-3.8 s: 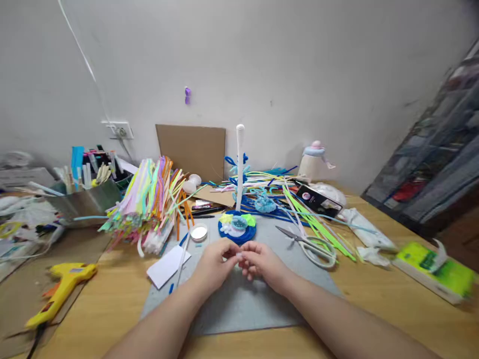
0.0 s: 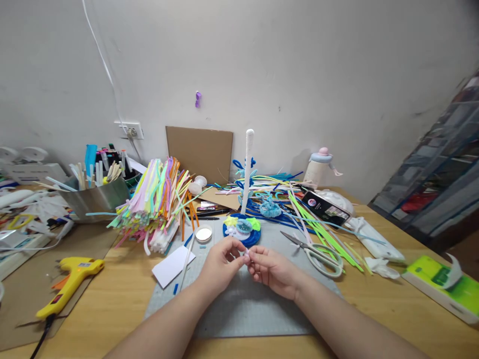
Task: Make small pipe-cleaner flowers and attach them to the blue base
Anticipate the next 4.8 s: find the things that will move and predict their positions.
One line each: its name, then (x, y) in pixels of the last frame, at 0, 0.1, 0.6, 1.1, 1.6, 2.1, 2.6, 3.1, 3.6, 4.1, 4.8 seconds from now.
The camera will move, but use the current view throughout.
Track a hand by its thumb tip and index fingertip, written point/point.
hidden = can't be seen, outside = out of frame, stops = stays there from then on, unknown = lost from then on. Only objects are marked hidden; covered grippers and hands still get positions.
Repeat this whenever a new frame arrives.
small pale pink pipe-cleaner flower: (246, 256) (246, 256) (247, 258) (247, 254) (254, 266) (267, 281) hidden hidden hidden (255, 268) (248, 252)
left hand: (249, 257)/(246, 252) (249, 257)/(248, 254) (249, 260)/(253, 258) (248, 252)/(249, 258) (235, 238)/(237, 243) (243, 249)/(242, 252) (245, 253)/(243, 256) (245, 255)/(243, 259) (247, 257)/(245, 260) (245, 258)/(246, 254) (250, 253)/(249, 251)
right hand: (249, 253)/(248, 258) (248, 253)/(247, 257) (249, 256)/(248, 262) (245, 256)/(246, 254) (251, 267)/(255, 269) (269, 283)/(269, 286) (271, 285)/(268, 288) (272, 293)/(266, 294) (273, 290)/(266, 294) (256, 268)/(259, 273) (249, 252)/(251, 258)

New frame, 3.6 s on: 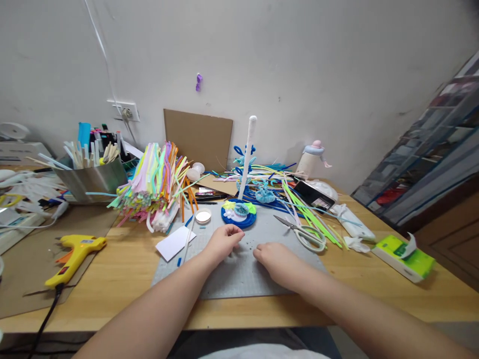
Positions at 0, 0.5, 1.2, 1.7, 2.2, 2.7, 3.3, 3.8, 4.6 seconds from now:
small pale pink pipe-cleaner flower: hidden (252, 242) (246, 228) (246, 230) (250, 232) (248, 232) (244, 234) (244, 235) (250, 234)
left hand: (245, 233)/(243, 237) (243, 233)/(243, 231) (248, 229)/(247, 228) (249, 231)/(249, 231) (253, 234)/(249, 227) (252, 232)/(248, 234) (249, 236)/(245, 237) (245, 235)/(243, 239) (249, 237)/(250, 239)
right hand: (267, 260)/(260, 264) (253, 243)/(254, 247) (248, 227)/(248, 233) (249, 227)/(246, 232) (249, 230)/(250, 235) (252, 234)/(248, 237) (249, 236)/(247, 241) (248, 237)/(249, 244) (251, 235)/(251, 237)

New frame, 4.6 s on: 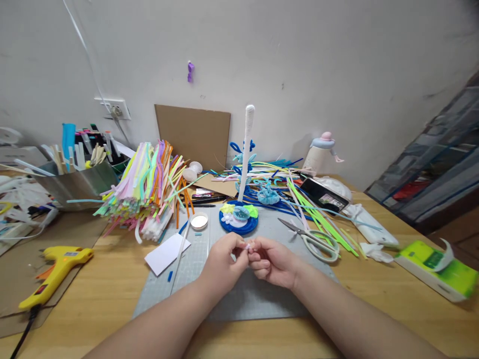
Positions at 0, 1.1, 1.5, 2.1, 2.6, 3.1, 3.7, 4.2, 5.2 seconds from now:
small pale pink pipe-cleaner flower: (249, 246) (251, 247) (255, 259) (246, 240) (246, 244) (248, 251) stops
left hand: (248, 251)/(248, 253) (252, 248)/(251, 248) (255, 261)/(255, 258) (249, 240)/(245, 239) (249, 244)/(248, 245) (252, 250)/(251, 251) (251, 251)/(249, 251) (252, 255)/(248, 255) (248, 250)/(245, 252)
right hand: (249, 248)/(250, 251) (251, 244)/(254, 251) (256, 258)/(258, 260) (242, 246)/(240, 254) (248, 250)/(248, 246) (248, 256)/(252, 257) (246, 256)/(247, 254) (247, 253)/(248, 252) (251, 258)/(249, 264)

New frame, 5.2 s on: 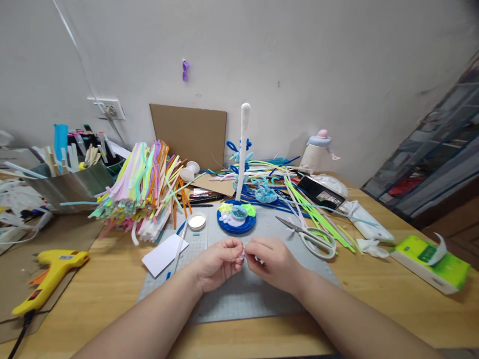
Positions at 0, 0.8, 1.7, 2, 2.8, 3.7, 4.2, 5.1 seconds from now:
small pale pink pipe-cleaner flower: (243, 253) (242, 250) (241, 245) (240, 241) (241, 245) (243, 243) (242, 254) (243, 248)
left hand: (246, 249)/(242, 251) (246, 246)/(244, 251) (246, 245)/(247, 249) (245, 242)/(244, 244) (245, 240)/(244, 242) (245, 245)/(246, 249) (246, 258)/(244, 262) (244, 248)/(241, 250)
right hand: (249, 258)/(246, 263) (246, 253)/(244, 257) (247, 248)/(243, 250) (246, 247)/(242, 248) (244, 236)/(244, 244) (249, 249)/(247, 252) stops

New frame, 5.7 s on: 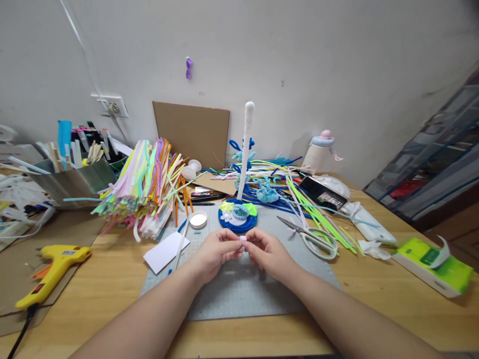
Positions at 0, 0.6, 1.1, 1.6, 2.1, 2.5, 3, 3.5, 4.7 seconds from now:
small pale pink pipe-cleaner flower: (243, 239) (245, 244) (246, 248) (243, 244) (243, 242) (245, 241) (242, 247) (245, 246) (246, 253)
left hand: (245, 242)/(240, 241) (247, 244)/(247, 250) (249, 248)/(245, 256) (247, 246)/(244, 251) (248, 245)/(241, 248) (249, 245)/(243, 247) stops
right hand: (243, 243)/(244, 244) (249, 244)/(248, 244) (250, 248)/(248, 247) (249, 246)/(244, 248) (246, 248)/(244, 250) (243, 240)/(249, 246) (249, 239)/(248, 240) (250, 247)/(246, 249) (253, 253)/(249, 256)

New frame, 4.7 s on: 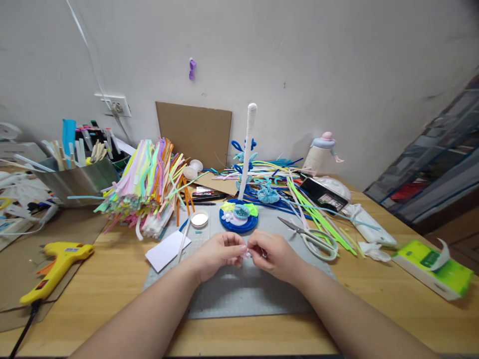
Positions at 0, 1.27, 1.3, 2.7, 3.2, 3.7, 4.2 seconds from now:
small pale pink pipe-cleaner flower: (247, 252) (244, 244) (244, 244) (244, 241) (246, 238) (246, 240) (242, 242)
right hand: (254, 252)/(250, 255) (250, 248)/(246, 248) (250, 249)/(245, 248) (249, 247)/(245, 251) (245, 239)/(250, 245) (247, 242)/(251, 245) (246, 245)/(244, 247)

